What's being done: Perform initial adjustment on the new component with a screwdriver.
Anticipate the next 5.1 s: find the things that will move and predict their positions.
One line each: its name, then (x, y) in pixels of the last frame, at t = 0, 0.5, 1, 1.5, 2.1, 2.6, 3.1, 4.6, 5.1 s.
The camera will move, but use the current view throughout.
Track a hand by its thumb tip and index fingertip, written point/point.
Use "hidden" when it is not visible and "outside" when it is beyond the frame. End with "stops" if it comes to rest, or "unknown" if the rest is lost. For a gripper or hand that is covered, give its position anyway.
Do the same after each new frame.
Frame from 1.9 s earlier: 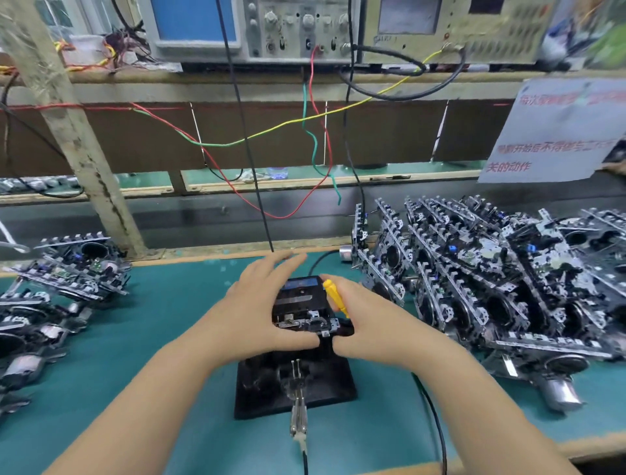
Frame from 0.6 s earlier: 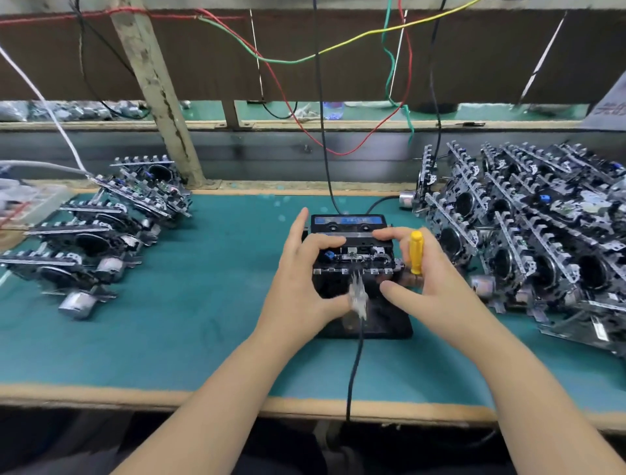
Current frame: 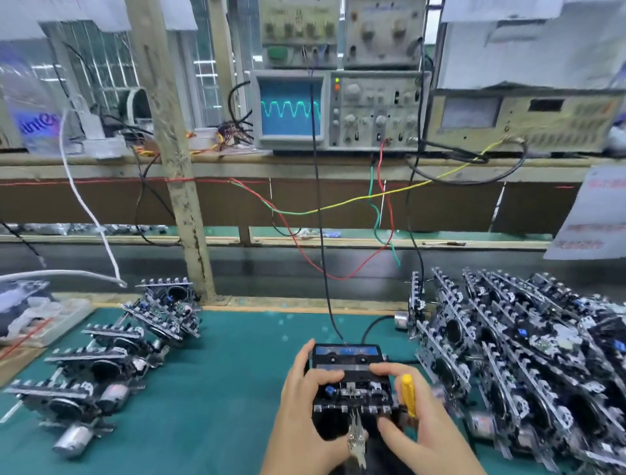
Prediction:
metal test clip with black cable: (357, 441) (355, 437) (354, 436) (357, 433) (356, 432) (356, 437) (352, 434) outside outside
left hand: (366, 435)/(344, 374) (367, 440)/(346, 377) (368, 444)/(350, 378) (367, 440)/(353, 384) (363, 432)/(351, 383) (367, 441)/(347, 376) (362, 438)/(352, 382) (347, 405)/(347, 371) (370, 369)/(349, 315)
right hand: (377, 420)/(372, 370) (374, 415)/(374, 363) (374, 408)/(377, 368) (386, 397)/(379, 370) (390, 389)/(378, 371) (377, 401)/(375, 368) (376, 417)/(377, 371) (371, 410)/(376, 371) (368, 414)/(389, 372)

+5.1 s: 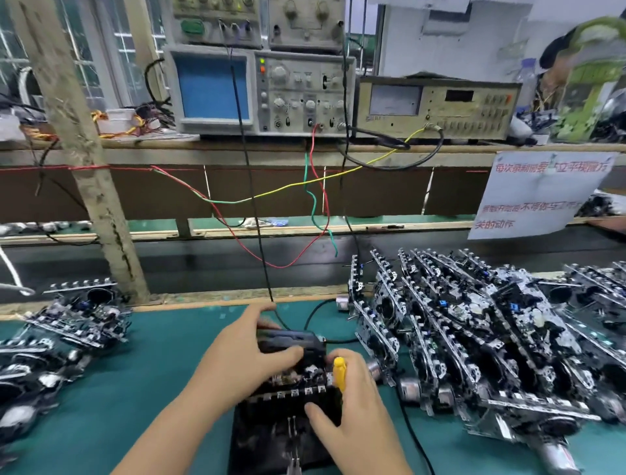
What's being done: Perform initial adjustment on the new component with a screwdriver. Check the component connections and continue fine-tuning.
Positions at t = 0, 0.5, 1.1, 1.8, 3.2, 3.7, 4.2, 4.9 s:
yellow-handled screwdriver: (339, 377) (307, 378) (422, 331) outside outside (387, 375) (242, 394) (84, 430)
black cassette tape with blue label: (289, 344) (208, 393) (196, 412) stops
cassette deck mechanism: (291, 380) (273, 370) (350, 353) outside outside hidden hidden hidden
left hand: (301, 354)/(283, 304) (221, 404)/(196, 367) (361, 390)/(327, 301) outside outside/(588, 428) (343, 384)/(350, 357) outside outside
right hand: (302, 398)/(321, 355) (297, 392)/(296, 373) (357, 360)/(383, 341) outside (625, 363)/outside (346, 390)/(351, 360) (201, 419)/(205, 405) (15, 467)/(48, 449)

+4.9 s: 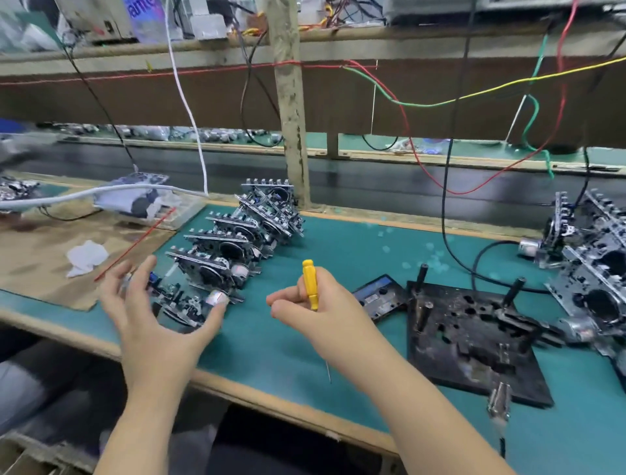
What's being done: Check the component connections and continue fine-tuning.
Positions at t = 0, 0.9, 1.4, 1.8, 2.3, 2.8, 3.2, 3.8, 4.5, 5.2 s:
yellow-handled screwdriver: (312, 292) (524, 267) (553, 258) (547, 268) (550, 271) (572, 264) (560, 279) (565, 282) (567, 285) outside
black cassette tape with blue label: (378, 299) (378, 299) (378, 299) (378, 299) (409, 250) (504, 282) (491, 278) (484, 278) (482, 277) (489, 272)
cassette deck mechanism: (176, 302) (479, 298) (480, 298) (480, 299) (481, 299) (492, 310) stops
metal test clip with black cable: (500, 404) (500, 404) (500, 404) (500, 404) (500, 404) (500, 404) (500, 404) (500, 404) (495, 348) (497, 348)
left hand: (226, 304)/(160, 259) (437, 322)/(436, 231) (434, 321)/(428, 240) (441, 323)/(429, 244) (420, 272)/(409, 238) (479, 290)/(493, 277) (457, 314)/(496, 272) (483, 375)/(486, 290) (490, 346)/(488, 292) (507, 345)/(489, 287)
right hand: (270, 302)/(290, 298) (493, 335)/(486, 271) (528, 340)/(517, 267) (523, 340)/(519, 273) (524, 339)/(540, 285) (516, 276)/(524, 261) (506, 277)/(524, 275) (507, 278)/(539, 284) (508, 279)/(534, 281) (592, 280)/(587, 272)

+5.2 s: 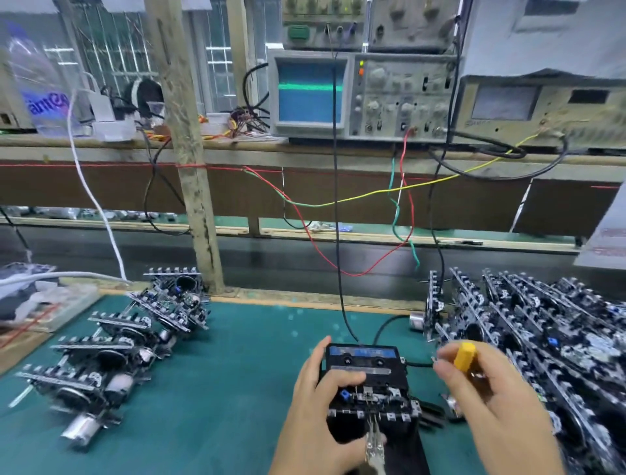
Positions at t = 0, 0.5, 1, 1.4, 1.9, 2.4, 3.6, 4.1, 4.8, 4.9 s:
yellow-handled screwdriver: (463, 360) (412, 335) (396, 331) (395, 328) (391, 325) (383, 326) (369, 332) (378, 329) (386, 329) (386, 330)
left hand: (387, 439)/(368, 377) (374, 435)/(363, 375) (375, 436)/(365, 377) (376, 436)/(366, 379) (377, 436)/(367, 381) (378, 436)/(369, 383) (381, 440)/(369, 383) (374, 434)/(368, 380) stops
right hand: (434, 368)/(430, 361) (388, 345)/(404, 335) (374, 342)/(389, 333) (372, 337)/(390, 329) (369, 335)/(388, 327) (375, 327)/(370, 307) (365, 329)/(349, 310) (369, 345)/(363, 311) (376, 344)/(375, 315) (375, 344)/(376, 317)

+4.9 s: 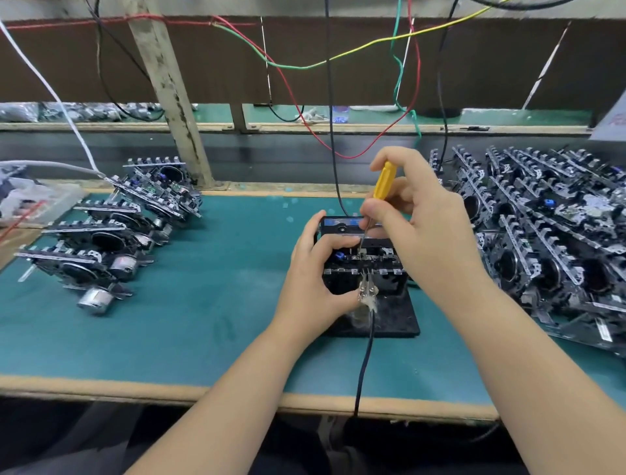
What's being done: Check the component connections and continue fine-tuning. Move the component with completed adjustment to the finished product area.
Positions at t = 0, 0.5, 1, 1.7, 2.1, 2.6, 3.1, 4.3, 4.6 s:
yellow-handled screwdriver: (382, 185) (379, 182) (378, 182) (380, 188) (370, 180) (369, 192) (377, 182) (386, 181) (373, 179)
left hand: (367, 291)/(359, 242) (367, 291)/(363, 241) (369, 290)/(361, 243) (371, 296)/(361, 248) (374, 287)/(364, 247) (376, 291)/(363, 241) (381, 289)/(363, 240) (370, 290)/(364, 246) (370, 291)/(363, 247)
right hand: (370, 203)/(372, 170) (366, 200)/(372, 168) (375, 187)/(361, 163) (376, 185)/(366, 161) (349, 189)/(349, 160) (360, 204)/(343, 174) (368, 188)/(359, 157) (383, 184)/(368, 154) (355, 187)/(359, 170)

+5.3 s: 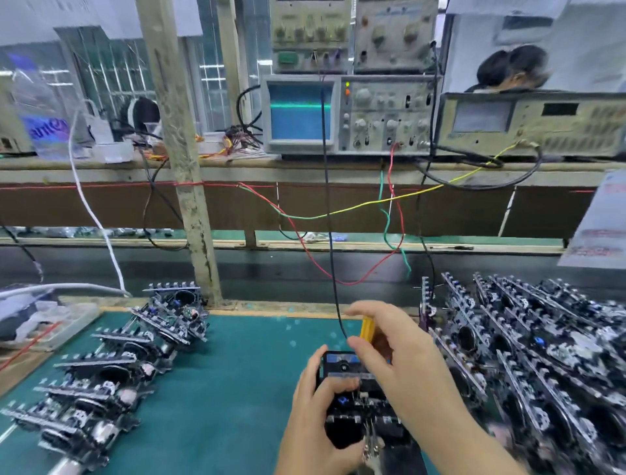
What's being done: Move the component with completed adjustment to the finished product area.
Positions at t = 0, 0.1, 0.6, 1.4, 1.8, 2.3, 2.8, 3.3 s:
yellow-handled screwdriver: (367, 332) (364, 334) (372, 333) (386, 337) (391, 345) (375, 337) (377, 327) (374, 344)
left hand: (382, 442)/(367, 386) (379, 440)/(366, 392) (382, 443)/(365, 385) (382, 443)/(363, 382) (386, 444)/(365, 383) (370, 439)/(361, 384) stops
right hand: (347, 341)/(342, 318) (346, 339)/(338, 318) (351, 339)/(350, 321) (372, 328)/(360, 311) (368, 343)/(383, 343) (361, 342)/(352, 313) (371, 327)/(359, 308) (363, 347)/(362, 322)

